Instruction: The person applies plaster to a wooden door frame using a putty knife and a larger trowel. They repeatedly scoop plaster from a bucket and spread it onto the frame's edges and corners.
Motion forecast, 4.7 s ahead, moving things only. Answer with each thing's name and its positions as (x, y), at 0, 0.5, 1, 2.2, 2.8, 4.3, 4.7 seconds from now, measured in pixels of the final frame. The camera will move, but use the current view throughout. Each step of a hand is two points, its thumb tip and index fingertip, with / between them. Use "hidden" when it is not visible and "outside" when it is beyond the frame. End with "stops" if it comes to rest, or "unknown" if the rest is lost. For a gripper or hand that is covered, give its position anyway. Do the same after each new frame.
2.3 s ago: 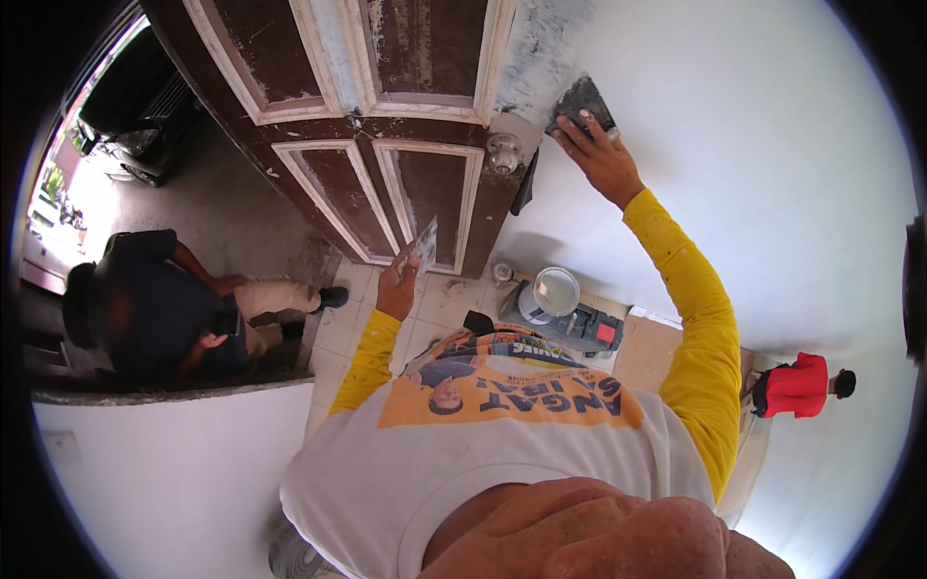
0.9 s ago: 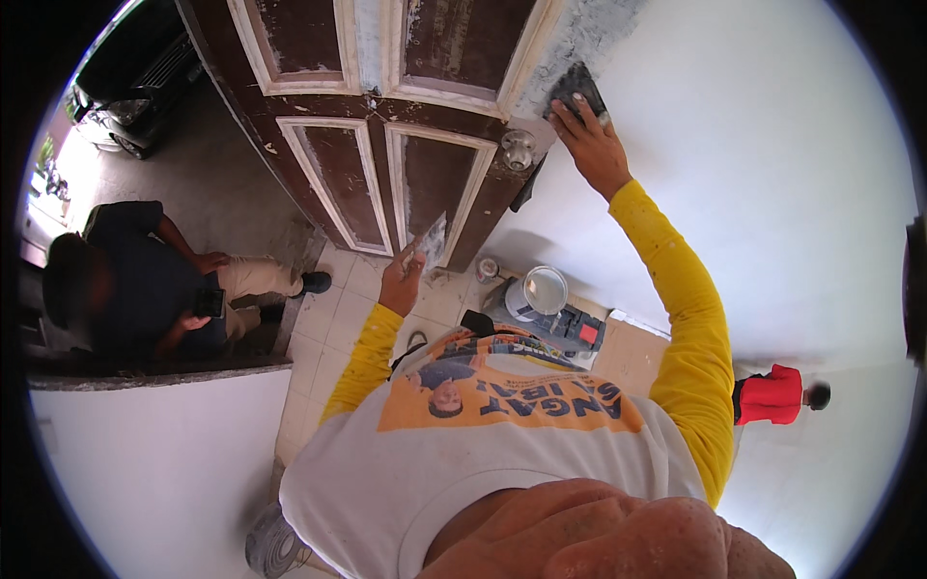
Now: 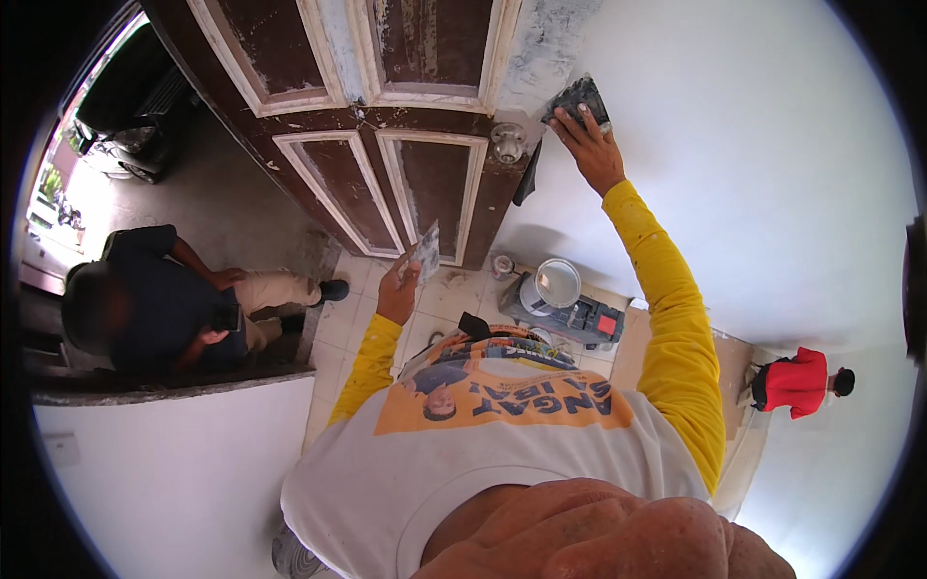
dark steel putty scraper: (577, 104) (535, 93) (591, 97) (577, 87) (597, 133) (572, 279) (550, 221)
wide plaster-smeared scraper: (422, 253) (426, 251) (430, 249) (436, 249) (444, 240) (490, 206) (491, 217)
left hand: (418, 264)/(417, 249) (420, 262)/(414, 247) (422, 260)/(417, 244) (430, 258)/(429, 246) (416, 235)/(431, 225) (478, 229)/(475, 200) (481, 235)/(504, 216)
right hand: (579, 143)/(555, 120) (543, 140)/(524, 118) (595, 141)/(570, 121) (579, 136)/(557, 113) (601, 174)/(578, 152) (591, 281)/(578, 271) (576, 231)/(566, 221)

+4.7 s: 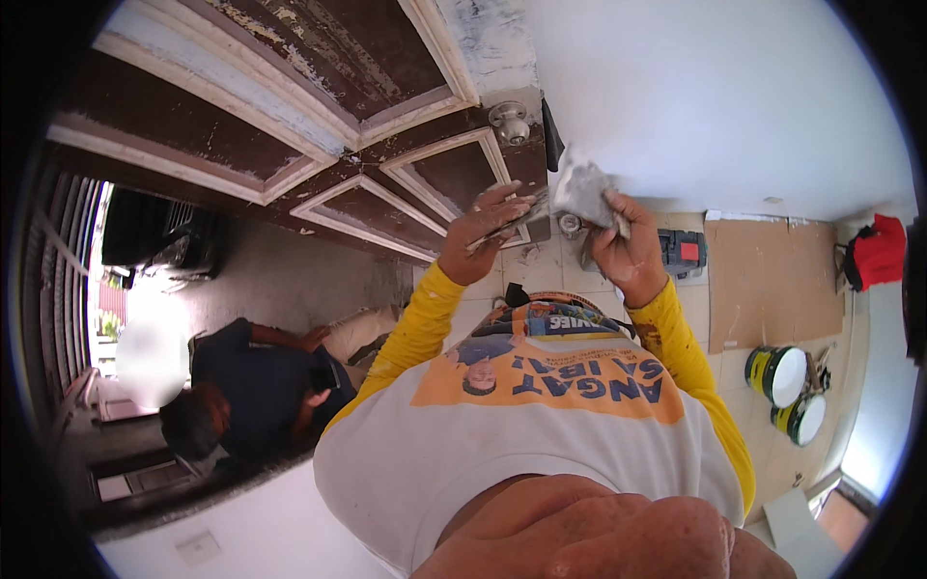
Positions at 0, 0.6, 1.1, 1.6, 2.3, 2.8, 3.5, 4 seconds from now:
dark steel putty scraper: (582, 191) (534, 124) (527, 104) (548, 126) (583, 90) (542, 117) (564, 131) (556, 124)
wide plaster-smeared scraper: (519, 214) (439, 210) (447, 204) (449, 200) (449, 204) (439, 193) (447, 151) (463, 170)
left hand: (517, 236)/(530, 210) (436, 220)/(437, 201) (441, 218)/(444, 204) (441, 213)/(445, 204) (443, 216)/(443, 206) (426, 205)/(434, 193) (438, 169)/(443, 145) (458, 182)/(464, 160)
right hand: (613, 193)/(598, 186) (547, 128)/(543, 125) (550, 97)/(543, 95) (570, 129)/(563, 126) (601, 92)/(593, 87) (536, 152)/(533, 138) (578, 150)/(566, 141) (572, 138)/(560, 129)

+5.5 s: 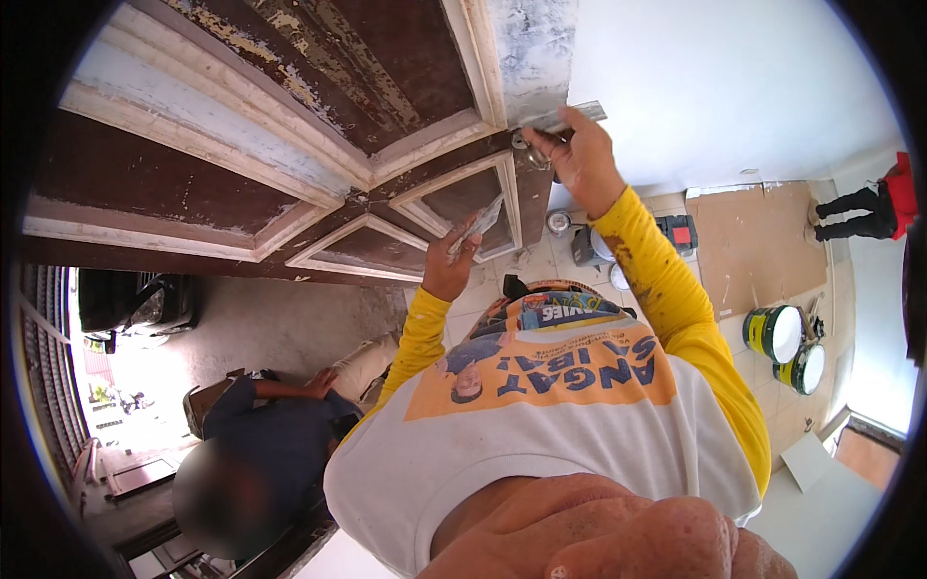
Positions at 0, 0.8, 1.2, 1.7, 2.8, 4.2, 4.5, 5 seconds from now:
dark steel putty scraper: (568, 117) (613, 120) (570, 149) (572, 142) (569, 114) (565, 126) (627, 68) (633, 81)
wide plaster-smeared scraper: (477, 229) (484, 237) (489, 233) (493, 237) (535, 194) hidden hidden hidden
left hand: (478, 236)/(476, 214) (484, 249)/(480, 226) (489, 246)/(484, 224) (491, 252)/(486, 230) (533, 205)/(547, 194) (532, 208)/(556, 198) stops
right hand: (565, 115)/(555, 118) (619, 123)/(601, 117) (585, 151)/(566, 142) (582, 137)/(565, 129) (588, 105)/(566, 104) (573, 113)/(563, 112) (628, 70)/(614, 66) (640, 90)/(626, 81)

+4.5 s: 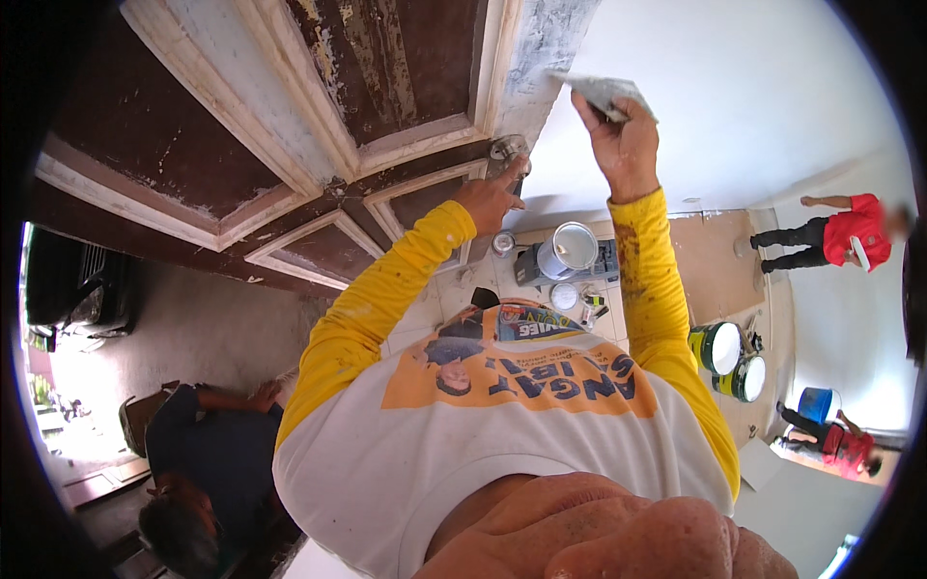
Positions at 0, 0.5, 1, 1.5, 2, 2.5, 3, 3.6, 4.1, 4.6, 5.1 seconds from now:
dark steel putty scraper: (608, 96) (610, 108) (616, 62) (624, 81) (581, 121) (578, 102) (568, 127) (556, 138) (561, 153) (582, 121) (562, 152)
right hand: (609, 97)/(597, 93) (617, 116)/(604, 107) (610, 83)/(602, 83) (607, 108)/(610, 92) (574, 151)/(549, 125) (567, 135)/(543, 113) (566, 159)/(541, 144) (570, 136)/(554, 127) (565, 144)/(553, 134) (580, 146)/(563, 120) (556, 178)/(539, 160)

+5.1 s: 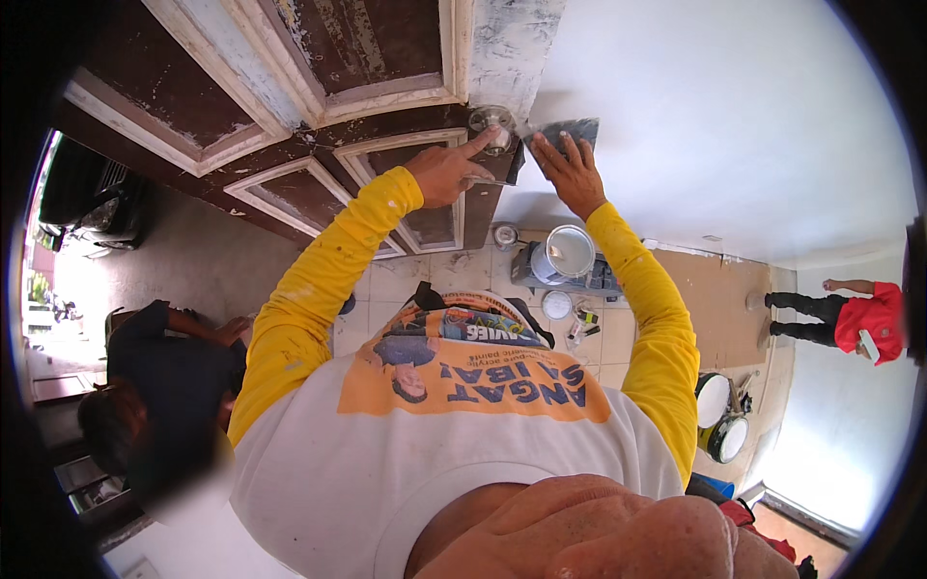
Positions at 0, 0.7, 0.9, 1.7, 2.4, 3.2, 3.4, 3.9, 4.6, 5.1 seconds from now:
dark steel putty scraper: (562, 140) (583, 100) (553, 155) (584, 75) (559, 139) (690, 165) (701, 217) (665, 237) (654, 203) (552, 169)
wide plaster-smeared scraper: (485, 181) (482, 183) (488, 183) (491, 181) (495, 178) (543, 177) (574, 192) (620, 209) (621, 207) (561, 199)
left hand: (472, 186)/(486, 179) (465, 190)/(484, 176) (470, 189)/(495, 168) (471, 188)/(494, 135) (481, 187)/(490, 146) (513, 176)/(530, 157) (558, 164)/(578, 169) (619, 192)/(631, 198) (612, 193)/(619, 184) (544, 196)/(550, 174)
right hand: (552, 168)/(534, 144) (578, 118)/(578, 77) (557, 160)/(549, 131) (585, 85)/(578, 46) (566, 164)/(552, 137) (692, 192)/(694, 156) (697, 235)/(705, 202) (669, 267)/(668, 238) (664, 227)/(648, 210) (561, 174)/(550, 154)

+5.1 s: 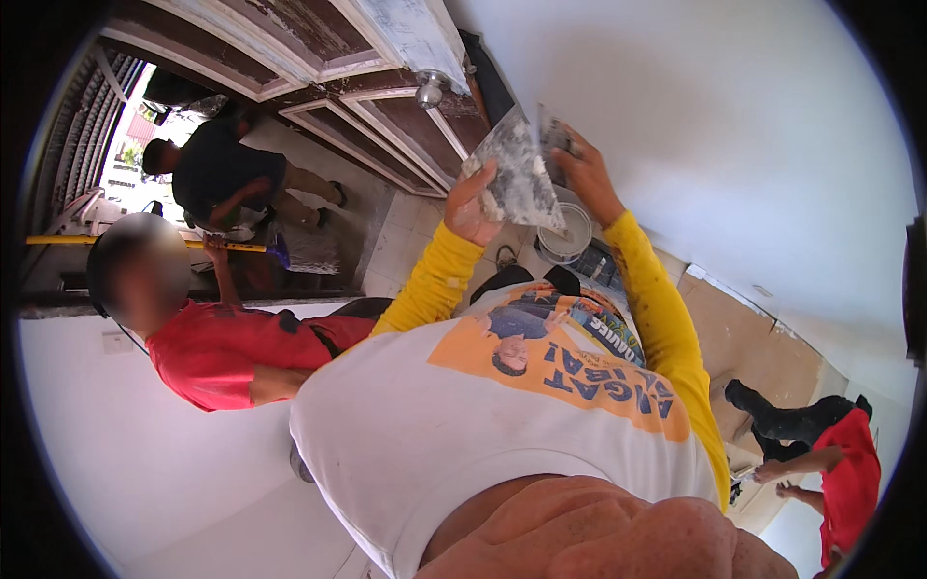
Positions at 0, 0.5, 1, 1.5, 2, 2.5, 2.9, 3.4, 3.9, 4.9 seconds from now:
dark steel putty scraper: (553, 142) (509, 95) (571, 199) (571, 97) (543, 65) (527, 81) (539, 69) (544, 67) (529, 72) (523, 48)
wide plaster-smeared scraper: (514, 172) (449, 200) (463, 126) (440, 177) (448, 199) (447, 201) (444, 203) (449, 202) (455, 204) (469, 211)
left hand: (488, 163)/(509, 142) (414, 197)/(433, 173) (453, 161)/(457, 129) (450, 182)/(456, 159) (452, 208)/(453, 189) (447, 209)/(448, 190) (447, 210)/(447, 191) (447, 210)/(449, 192) (452, 213)/(455, 195) (459, 220)/(461, 202)
right hand: (558, 150)/(559, 126) (512, 100)/(517, 73) (608, 174)/(581, 163) (592, 72)/(578, 69) (553, 38)/(541, 42) (543, 52)/(532, 55) (551, 43)/(539, 44) (552, 35)/(541, 37) (532, 47)/(521, 42) outside/(512, 16)

